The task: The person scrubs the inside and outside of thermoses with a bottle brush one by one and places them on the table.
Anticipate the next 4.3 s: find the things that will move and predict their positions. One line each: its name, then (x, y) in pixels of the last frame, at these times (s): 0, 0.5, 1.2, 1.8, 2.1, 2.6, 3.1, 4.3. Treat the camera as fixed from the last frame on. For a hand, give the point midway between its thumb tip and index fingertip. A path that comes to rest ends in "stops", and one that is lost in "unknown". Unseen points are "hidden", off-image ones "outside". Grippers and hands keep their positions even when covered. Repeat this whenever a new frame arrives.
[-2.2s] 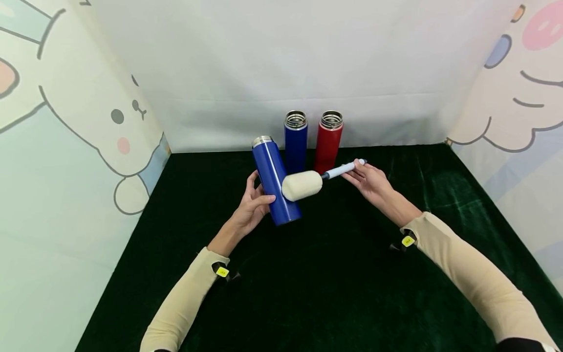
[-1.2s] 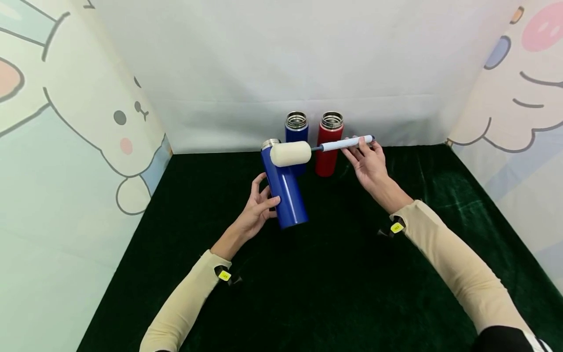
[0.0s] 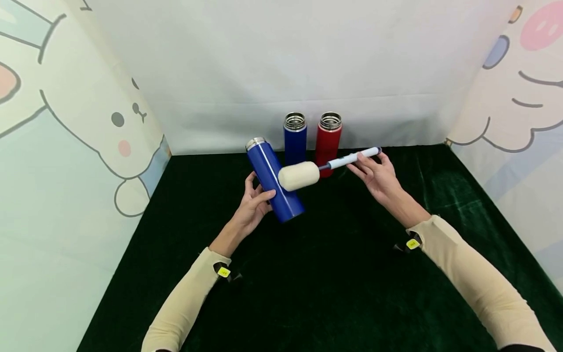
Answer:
sponge bottle brush with pale blue handle: (329, 165) (333, 180) (325, 150) (322, 149) (324, 166) (335, 184) (326, 168) (323, 167)
right hand: (370, 151) (370, 162) (363, 146) (359, 145) (359, 155) (367, 163) (359, 156) (357, 158)

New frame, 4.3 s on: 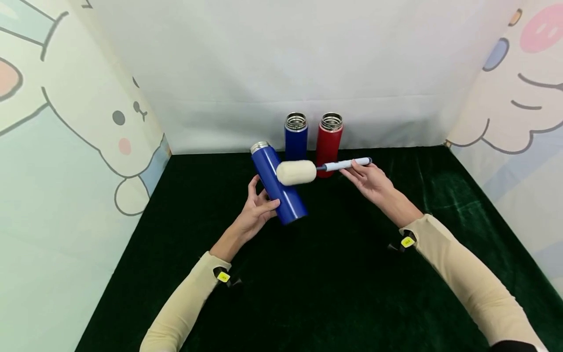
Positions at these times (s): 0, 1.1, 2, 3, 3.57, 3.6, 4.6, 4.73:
blue thermos: (279, 184) (289, 187) (273, 181) (277, 183) (285, 189) (285, 189) (265, 176) (265, 175)
sponge bottle brush with pale blue handle: (324, 167) (327, 163) (331, 183) (334, 184) (325, 150) (325, 150) (339, 183) (338, 186)
left hand: (266, 186) (276, 190) (264, 182) (270, 185) (279, 190) (279, 190) (250, 175) (250, 174)
right hand: (358, 159) (357, 153) (361, 169) (363, 168) (357, 149) (357, 149) (377, 162) (379, 160)

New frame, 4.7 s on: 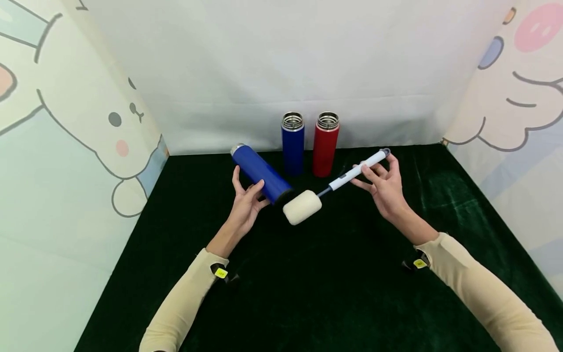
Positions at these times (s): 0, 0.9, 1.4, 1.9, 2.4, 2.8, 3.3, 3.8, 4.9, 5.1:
blue thermos: (262, 175) (261, 172) (261, 172) (260, 171) (251, 165) (241, 158) (224, 148) (211, 146) (209, 151) (209, 151)
sponge bottle brush with pale blue handle: (335, 185) (332, 180) (332, 182) (332, 189) (341, 184) (346, 186) (351, 185) (352, 185) (357, 186) (359, 186)
left hand: (247, 173) (246, 170) (246, 170) (247, 170) (239, 166) (231, 161) (219, 152) (207, 151) (228, 174) (265, 172)
right hand: (375, 158) (376, 152) (376, 155) (373, 165) (381, 166) (387, 168) (392, 169) (394, 171) (399, 173) (402, 174)

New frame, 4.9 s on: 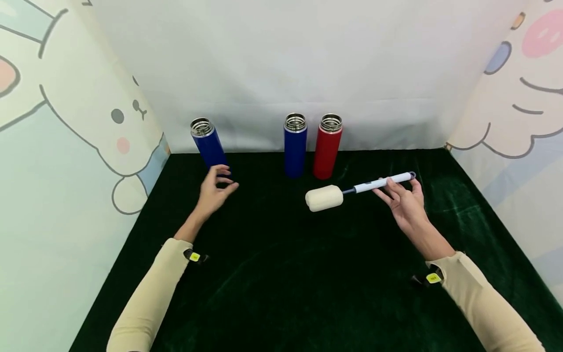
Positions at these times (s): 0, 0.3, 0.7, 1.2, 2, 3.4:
blue thermos: (296, 146) (296, 146) (296, 146) (295, 147) (280, 179) hidden
sponge bottle brush with pale blue handle: (359, 189) (361, 189) (367, 191) (368, 190) (374, 173) hidden
left hand: (230, 174) (266, 172) (288, 149) (294, 145) (274, 176) unknown
right hand: (402, 177) (405, 178) (412, 180) (414, 181) (422, 166) unknown

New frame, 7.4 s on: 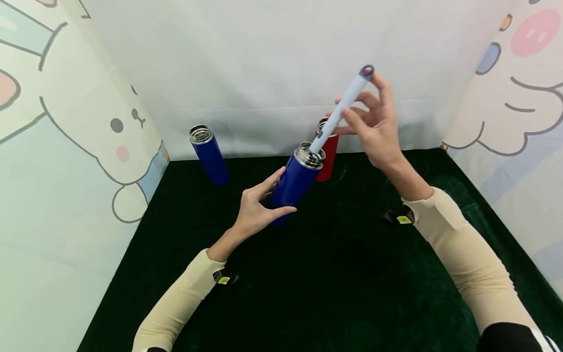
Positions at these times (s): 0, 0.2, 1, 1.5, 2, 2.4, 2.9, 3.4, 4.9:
blue thermos: (296, 183) (296, 180) (298, 178) (296, 178) (303, 174) (293, 176) (304, 169) (304, 175) (288, 177)
sponge bottle brush with pale blue handle: (322, 139) (330, 128) (334, 128) (342, 124) (321, 138) (330, 132) (327, 135) hidden (351, 122)
left hand: (290, 188) (288, 186) (291, 187) (290, 188) (296, 182) (287, 183) (299, 177) (296, 181) (281, 187)
right hand: (355, 89) (367, 79) (377, 72) (388, 70) (339, 112) (372, 87) (355, 102) unknown

